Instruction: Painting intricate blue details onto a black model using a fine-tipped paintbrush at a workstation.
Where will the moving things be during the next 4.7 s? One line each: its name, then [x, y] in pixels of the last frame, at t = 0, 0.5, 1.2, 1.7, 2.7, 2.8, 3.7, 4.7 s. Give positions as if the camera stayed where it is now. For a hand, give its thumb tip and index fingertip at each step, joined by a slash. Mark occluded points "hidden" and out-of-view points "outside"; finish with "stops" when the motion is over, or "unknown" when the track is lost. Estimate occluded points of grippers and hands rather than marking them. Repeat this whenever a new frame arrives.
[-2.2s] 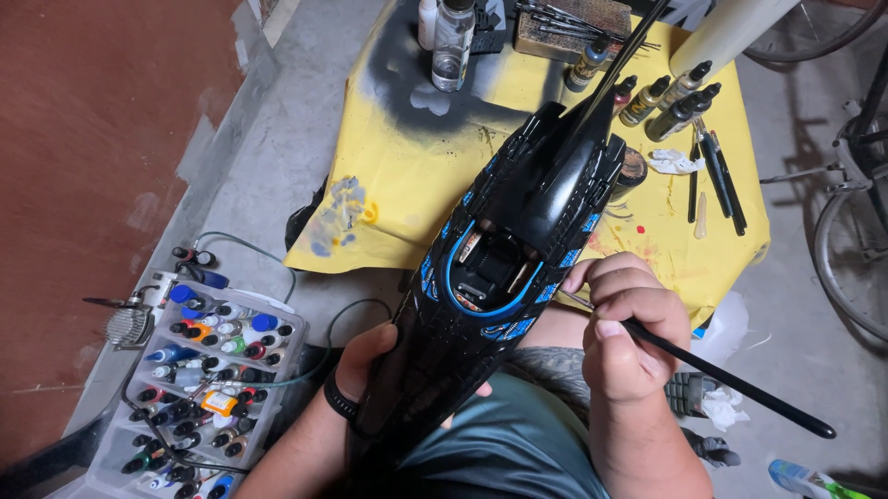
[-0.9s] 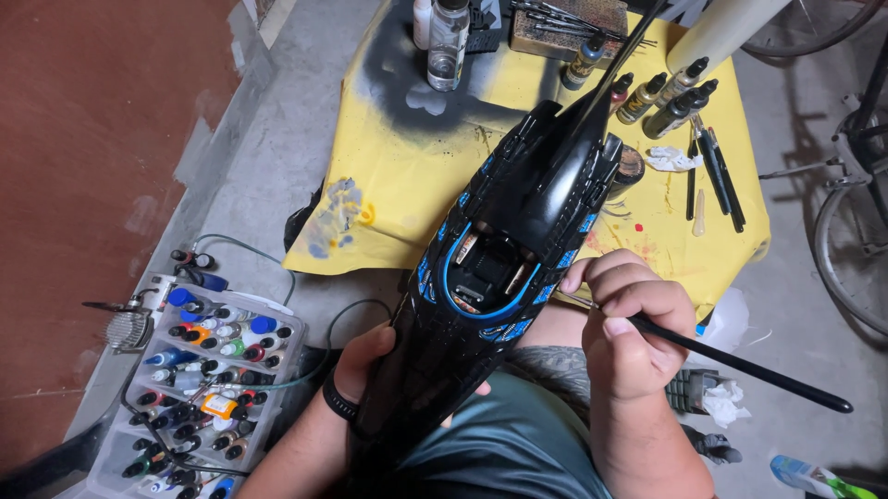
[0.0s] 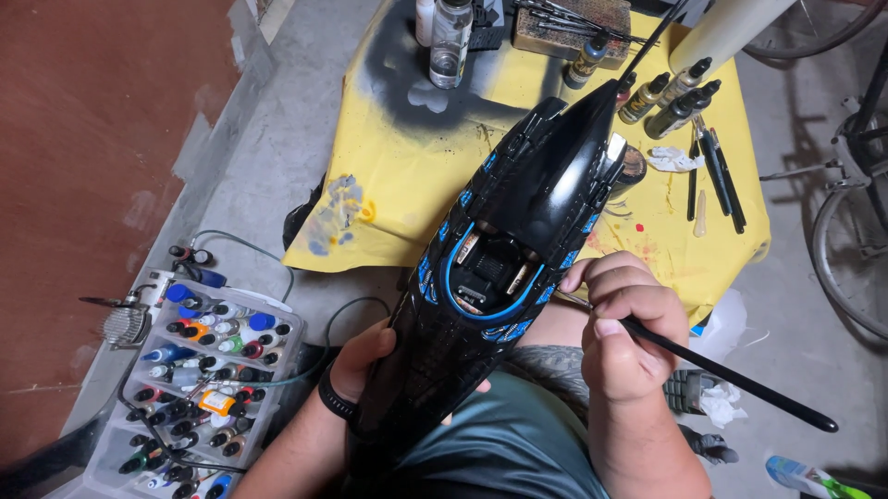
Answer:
black Batmobile model with blue details: [490, 270] [490, 267] [407, 225] [419, 225] [449, 225] [449, 226] [449, 235] [480, 250]
black fine-tipped paintbrush: [697, 359] [708, 344] [751, 217] [755, 222] [734, 175] [718, 171] [688, 166] [669, 374]
left hand: [390, 334]/[471, 324] [390, 325]/[472, 324] [339, 299]/[438, 294] [355, 290]/[427, 293] [376, 290]/[431, 303] [375, 290]/[427, 303] [377, 290]/[450, 308] [391, 301]/[484, 299]
right hand: [600, 320]/[603, 319] [616, 318]/[617, 312] [714, 200]/[709, 201] [729, 207]/[714, 211] [704, 165]/[691, 174] [685, 160]/[672, 173] [658, 162]/[646, 174] [597, 350]/[606, 341]

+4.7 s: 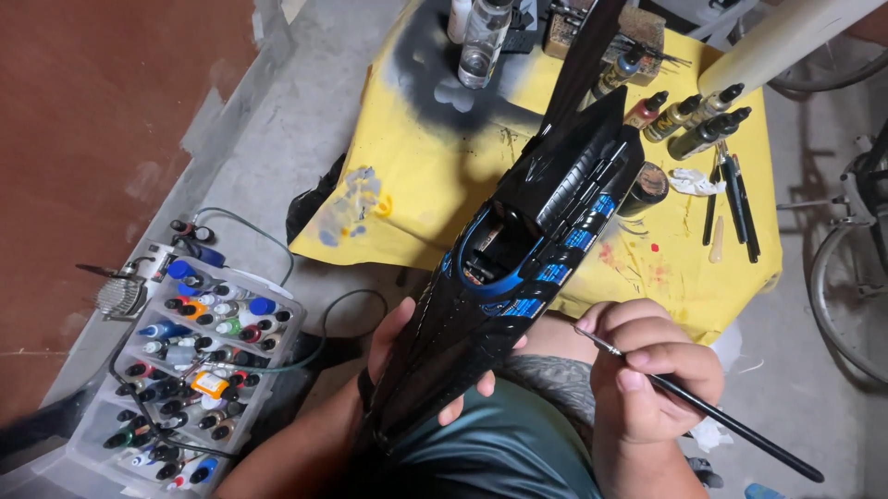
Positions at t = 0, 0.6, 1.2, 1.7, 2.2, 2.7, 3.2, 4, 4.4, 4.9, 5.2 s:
black fine-tipped paintbrush: [698, 403] [680, 393] [680, 397] [674, 398] [672, 399] [672, 399] [669, 398] [671, 399] [674, 396] [675, 377] [689, 356]
left hand: [408, 299]/[501, 306] [415, 302]/[513, 323] [417, 303]/[512, 319] [417, 304]/[510, 318] [417, 305]/[510, 316] [418, 303]/[510, 316] [417, 305]/[509, 315] [418, 303]/[509, 317] [419, 304]/[510, 318] [418, 302]/[508, 322] [411, 304]/[499, 326]
right hand: [623, 371]/[633, 363] [593, 354]/[599, 350] [585, 353]/[588, 346] [582, 352]/[584, 346] [579, 350]/[581, 344] [579, 350]/[583, 344] [578, 349]/[581, 343] [578, 349]/[580, 343] [582, 347]/[584, 344] [584, 337]/[585, 333] [610, 343]/[612, 339]

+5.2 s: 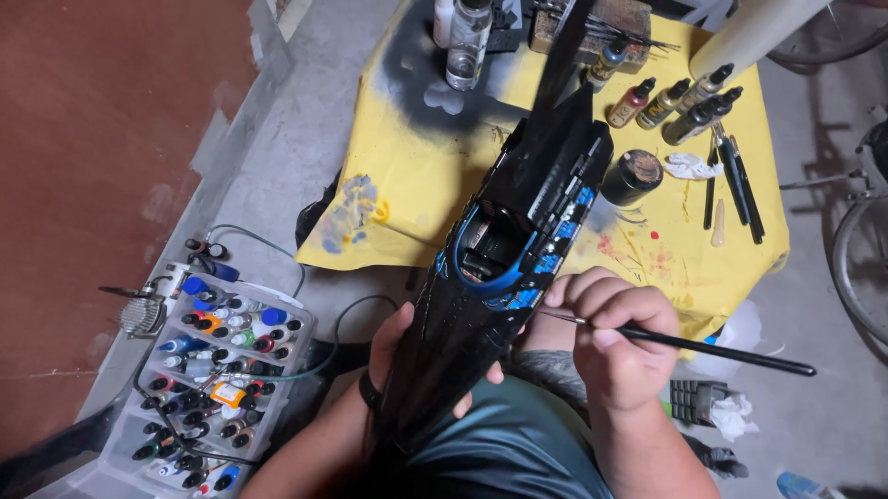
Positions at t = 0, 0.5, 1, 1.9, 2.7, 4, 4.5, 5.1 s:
black fine-tipped paintbrush: [676, 341] [702, 330] [711, 361] [661, 398] [636, 394] [623, 395] stops
left hand: [409, 306]/[497, 323] [407, 326]/[480, 311] [398, 321]/[476, 311] [399, 324]/[477, 305] [408, 328]/[472, 298] stops
right hand: [598, 332]/[600, 329] [646, 324]/[650, 317] [631, 338]/[633, 331] [585, 356]/[585, 352] [567, 340]/[569, 337] [558, 333]/[562, 336] stops

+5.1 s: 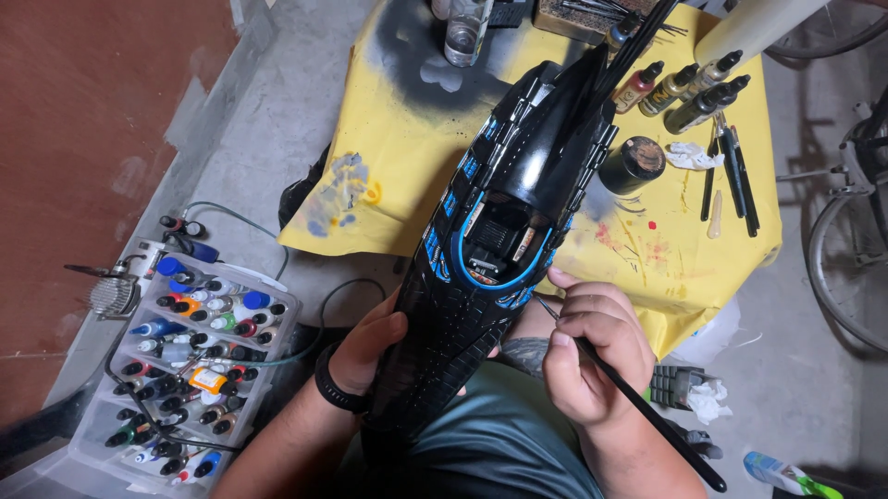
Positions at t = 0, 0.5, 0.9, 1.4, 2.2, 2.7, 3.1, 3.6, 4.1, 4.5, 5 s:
black Batmobile model with blue details: [501, 238] [501, 238] [501, 238] [495, 232] [490, 265] [485, 266] [483, 264] [472, 260] [461, 261] [461, 266] [470, 283]
black fine-tipped paintbrush: [629, 392] [626, 391] [624, 391] [695, 398] [737, 375] [741, 359] [732, 365] [735, 375] [766, 356] [774, 356] [786, 389]
left hand: [406, 322]/[467, 283] [408, 321]/[469, 283] [408, 321]/[470, 285] [397, 308]/[477, 298] [393, 318]/[473, 302] [387, 314]/[472, 313] [389, 313]/[472, 313] [385, 304]/[474, 322] [380, 302]/[471, 333] [377, 309]/[468, 359] [387, 318]/[476, 379]
right hand: [563, 327]/[569, 331] [561, 327]/[565, 332] [561, 326]/[565, 331] [617, 338]/[621, 337] [653, 321]/[657, 316] [659, 318]/[661, 313] [655, 323]/[657, 316] [650, 328]/[651, 321] [677, 299]/[677, 295] [672, 292]/[670, 288] [676, 315]/[672, 310]

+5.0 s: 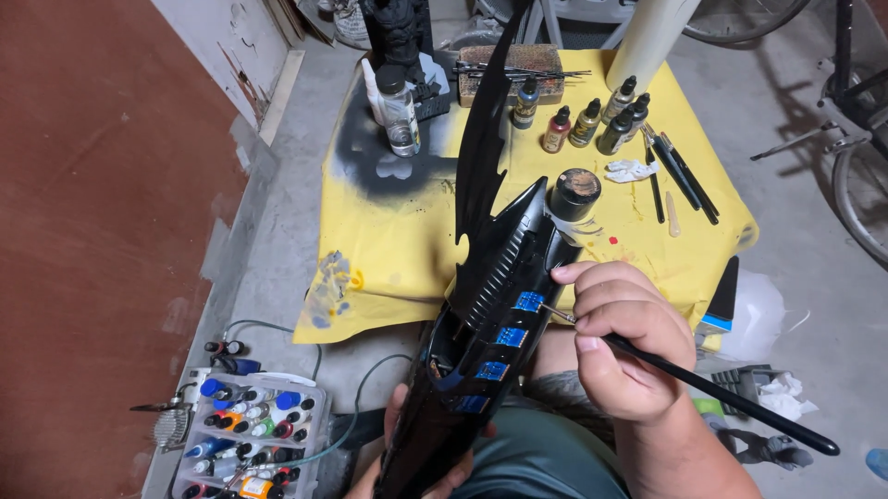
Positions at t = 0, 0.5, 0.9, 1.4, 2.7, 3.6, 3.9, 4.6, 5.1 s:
black fine-tipped paintbrush: [688, 377] [681, 369] [665, 363] [656, 365] [646, 361] [652, 355] stops
right hand: [582, 333]/[581, 329] [577, 326]/[577, 324] [557, 319]/[554, 315] [553, 317]/[552, 316] [550, 311]/[548, 313] [555, 310]/[555, 314] stops

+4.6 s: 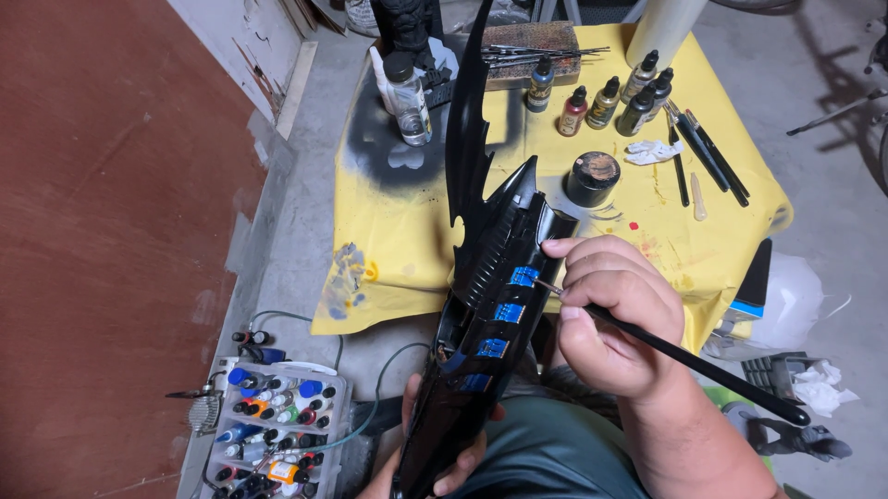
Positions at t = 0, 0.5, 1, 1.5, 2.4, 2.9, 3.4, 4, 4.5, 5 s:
black Batmobile model with blue details: [472, 320] [472, 319] [472, 318] [473, 319] [472, 317] [472, 317] [473, 318] [474, 319] [459, 314] [456, 305]
black fine-tipped paintbrush: [670, 349] [675, 347] [665, 346] [663, 343] [673, 341] [667, 338] [672, 339] [674, 338] [688, 297] [703, 158]
left hand: [412, 379]/[502, 415] [412, 380]/[502, 416] [412, 379]/[502, 415] [413, 379]/[503, 414] [413, 378]/[502, 413] [412, 378]/[503, 411] [413, 378]/[504, 411] [413, 379]/[503, 412] [408, 378]/[488, 406] [398, 375]/[486, 393]
right hand: [570, 301]/[568, 305] [571, 299]/[570, 300] [566, 297]/[565, 299] [568, 294]/[567, 300] [570, 294]/[567, 297] [568, 291]/[566, 295] [575, 293]/[571, 299] [574, 293]/[573, 299] [586, 277]/[584, 278] [656, 163]/[648, 169]

